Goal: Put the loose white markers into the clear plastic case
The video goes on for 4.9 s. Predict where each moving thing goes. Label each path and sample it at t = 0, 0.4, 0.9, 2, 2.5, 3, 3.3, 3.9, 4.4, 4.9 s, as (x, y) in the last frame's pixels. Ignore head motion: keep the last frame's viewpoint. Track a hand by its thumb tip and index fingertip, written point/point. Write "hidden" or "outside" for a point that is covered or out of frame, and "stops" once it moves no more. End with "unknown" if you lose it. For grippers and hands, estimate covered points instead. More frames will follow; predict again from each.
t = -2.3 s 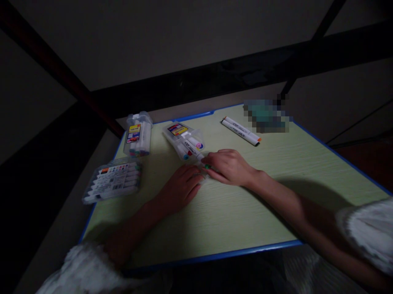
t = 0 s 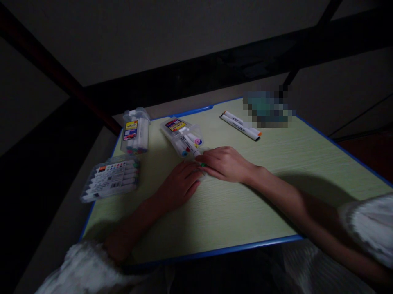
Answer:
right hand: (201, 168)/(198, 163) (201, 168)/(198, 164) (200, 170)/(197, 165) (200, 169)/(198, 165) (201, 169)/(196, 163) (202, 168)/(196, 162) (201, 168)/(195, 162) (201, 167)/(192, 160) (201, 167)/(192, 156) (201, 166)/(191, 154)

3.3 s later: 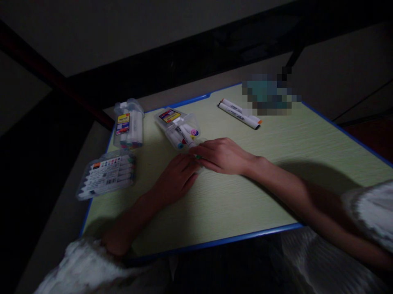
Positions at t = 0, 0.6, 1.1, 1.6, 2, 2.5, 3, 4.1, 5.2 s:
white marker with green ends: (187, 140) (186, 139) (186, 139) (185, 138) (186, 139) (187, 138) (186, 138) (181, 134) (176, 130)
right hand: (197, 160)/(190, 155) (197, 160)/(187, 152) (196, 159)/(186, 148) (196, 158)/(186, 147) (197, 159)/(186, 148) (198, 159)/(187, 149) (198, 156)/(187, 147) (194, 151)/(185, 144) (189, 152)/(182, 137)

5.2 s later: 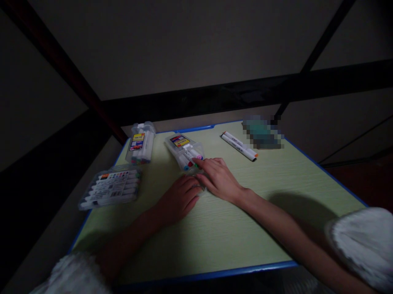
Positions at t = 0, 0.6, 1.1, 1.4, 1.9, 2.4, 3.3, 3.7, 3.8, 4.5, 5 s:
right hand: (198, 175)/(192, 162) (196, 176)/(192, 160) (199, 172)/(196, 160) (202, 168)/(198, 160) (203, 166)/(200, 161) (208, 161)/(206, 157) (214, 160)/(216, 147) (214, 161)/(216, 150) (214, 161)/(216, 150) (219, 158)/(223, 149) (218, 158)/(223, 151)

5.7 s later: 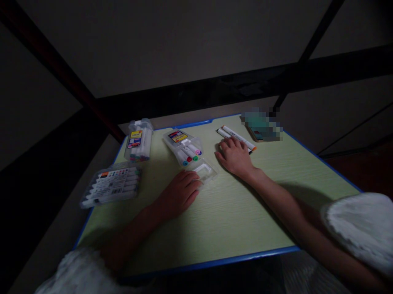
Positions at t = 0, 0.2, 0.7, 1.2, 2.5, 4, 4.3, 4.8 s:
white marker with black ends: (230, 137) (230, 137) (230, 137) (230, 137) (228, 143) (207, 142) stops
right hand: (217, 152)/(220, 147) (217, 152)/(220, 146) (217, 152)/(220, 146) (217, 152)/(219, 147) (228, 148)/(222, 145) (213, 150)/(210, 145) (213, 151)/(211, 147) (216, 151)/(214, 146)

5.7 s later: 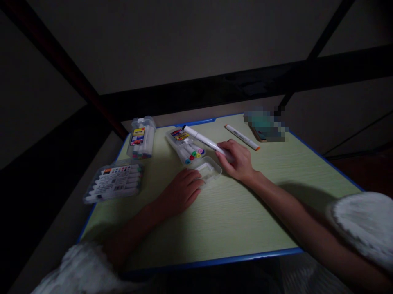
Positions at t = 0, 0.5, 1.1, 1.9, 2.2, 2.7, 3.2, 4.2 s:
white marker with black ends: (208, 142) (204, 146) (196, 161) (197, 164) (195, 168) (197, 168) (198, 170) (201, 168)
right hand: (218, 154)/(215, 150) (215, 159)/(214, 154) (207, 171)/(204, 163) (206, 175)/(200, 167) (205, 179)/(198, 172) (205, 179)/(199, 174) (206, 180)/(198, 178) (206, 182)/(202, 177)

